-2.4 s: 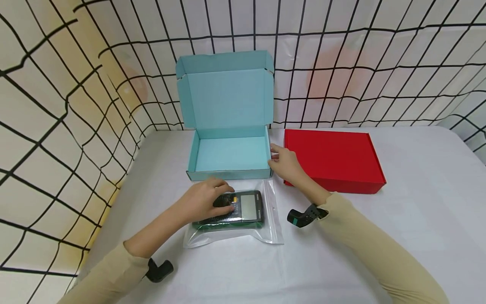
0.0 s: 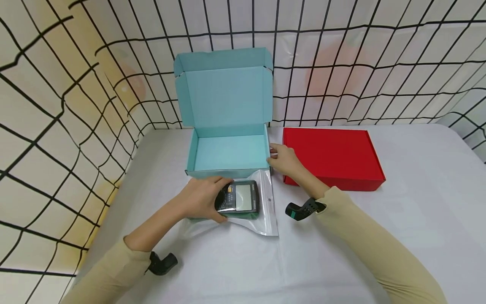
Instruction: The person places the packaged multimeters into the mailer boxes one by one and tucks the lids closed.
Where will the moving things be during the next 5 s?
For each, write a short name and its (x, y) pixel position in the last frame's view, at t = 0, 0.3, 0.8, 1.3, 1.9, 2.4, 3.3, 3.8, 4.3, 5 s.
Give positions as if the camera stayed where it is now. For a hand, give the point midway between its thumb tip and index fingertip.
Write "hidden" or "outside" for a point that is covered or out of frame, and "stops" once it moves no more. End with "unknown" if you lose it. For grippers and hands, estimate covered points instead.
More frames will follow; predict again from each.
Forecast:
multimeter in clear plastic bag: (227, 201) (224, 194) (224, 176) (226, 150) (226, 144) (229, 148) (225, 152) stops
left hand: (234, 199) (231, 193) (229, 174) (232, 150) (232, 142) (236, 147) (222, 127) (186, 96) (184, 99) (180, 114)
right hand: (270, 152) (271, 152) (270, 151) (272, 151) (271, 151) (271, 150) (263, 147) (276, 108) (271, 106) (273, 120)

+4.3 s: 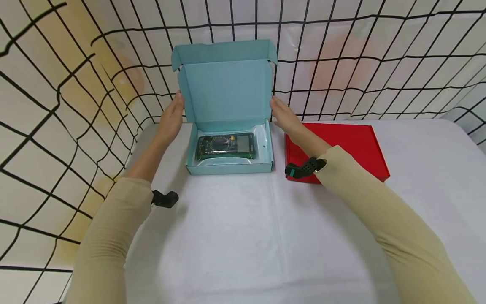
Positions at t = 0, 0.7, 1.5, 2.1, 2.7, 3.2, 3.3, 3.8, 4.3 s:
light blue mailer box: (228, 124) (227, 129) (228, 136) (228, 145) (229, 148) stops
left hand: (185, 93) (180, 108) (180, 111) (186, 127) (188, 149) (191, 155) (192, 156) (191, 165) (191, 165)
right hand: (274, 100) (276, 114) (277, 118) (279, 132) (274, 150) (273, 157) (272, 159) (276, 165) (277, 166)

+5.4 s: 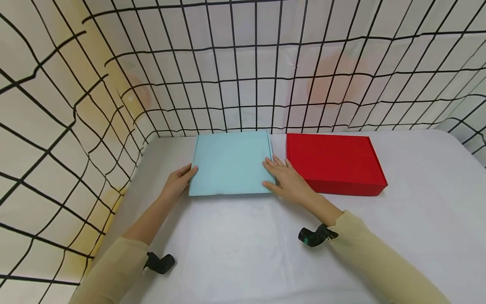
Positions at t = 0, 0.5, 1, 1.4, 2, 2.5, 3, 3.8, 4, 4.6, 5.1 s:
right hand: (267, 172) (270, 172) (270, 171) (270, 171) (271, 170) (270, 171) (270, 173) (270, 174) (271, 174) (268, 167) (276, 165)

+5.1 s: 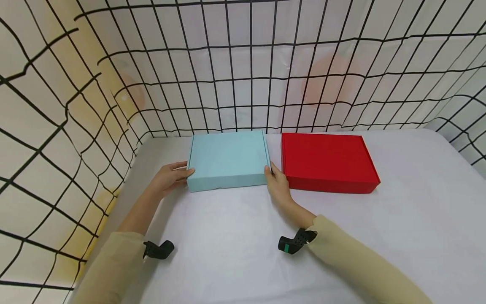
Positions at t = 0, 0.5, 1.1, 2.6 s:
left hand: (195, 165) (196, 175) (196, 176) unknown

